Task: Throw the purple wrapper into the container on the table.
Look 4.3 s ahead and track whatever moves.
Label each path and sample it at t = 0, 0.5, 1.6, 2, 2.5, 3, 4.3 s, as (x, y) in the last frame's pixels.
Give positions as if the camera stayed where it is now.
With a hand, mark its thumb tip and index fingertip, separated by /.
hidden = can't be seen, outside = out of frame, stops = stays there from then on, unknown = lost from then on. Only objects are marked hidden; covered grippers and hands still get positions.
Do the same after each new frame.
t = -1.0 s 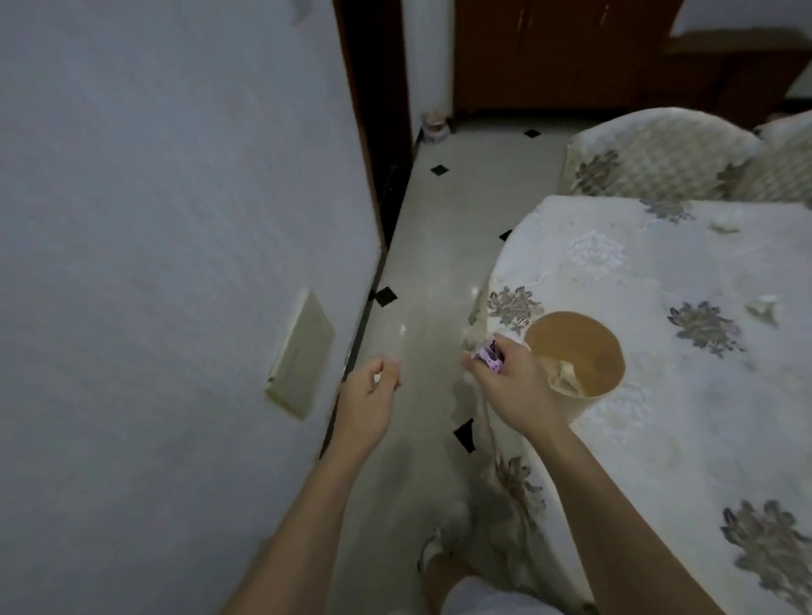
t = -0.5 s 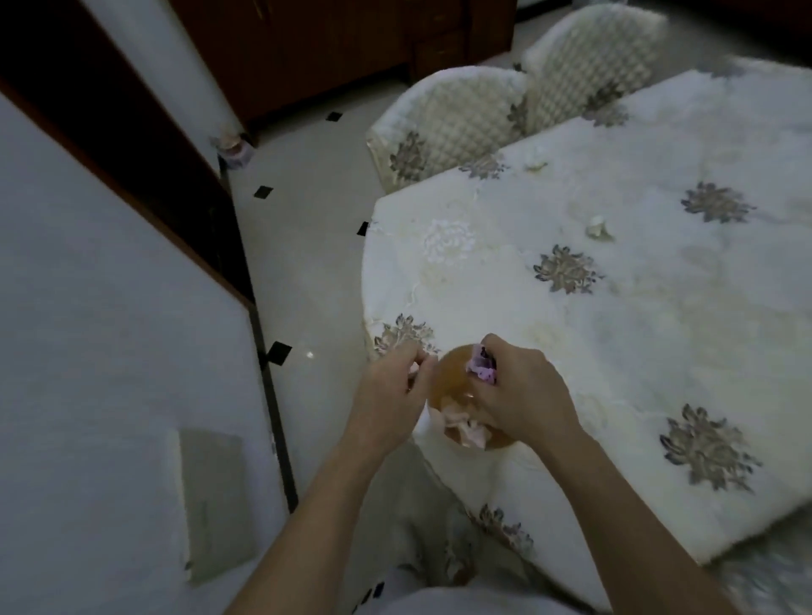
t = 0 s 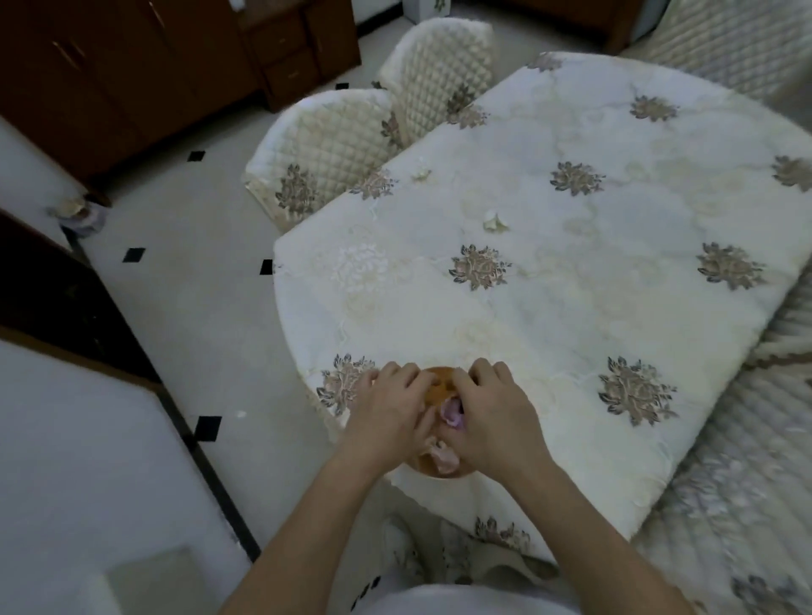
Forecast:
left hand: (433, 407)/(432, 387) (391, 391)/(389, 356) (55, 370)/(44, 350) (15, 316)/(4, 301) (8, 175)/(1, 164) (84, 107)/(83, 98) (325, 108)/(349, 106)
right hand: (443, 421)/(456, 393) (456, 398)/(466, 362) (103, 357)/(112, 324) (56, 304)/(67, 278) (51, 174)/(59, 158) (113, 108)/(124, 96) (314, 129)/(333, 138)

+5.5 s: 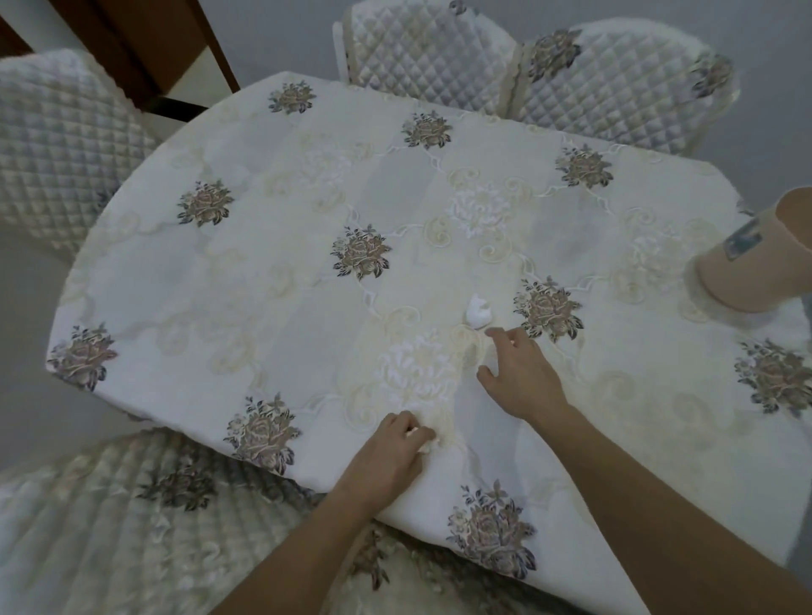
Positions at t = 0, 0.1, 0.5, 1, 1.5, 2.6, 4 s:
crumpled white tissue: (425, 440) (415, 424) (397, 400) (406, 407) (612, 476) outside hidden
crumpled white tissue: (478, 312) (478, 312) (463, 308) (530, 367) outside outside hidden
left hand: (414, 457)/(427, 438) (408, 436)/(412, 423) (401, 401)/(392, 409) (411, 411)/(412, 418) (660, 489)/(622, 504) outside outside
right hand: (483, 367)/(490, 334) (473, 346)/(489, 309) (455, 319)/(467, 301) (505, 368)/(524, 379) (795, 516)/outside outside outside

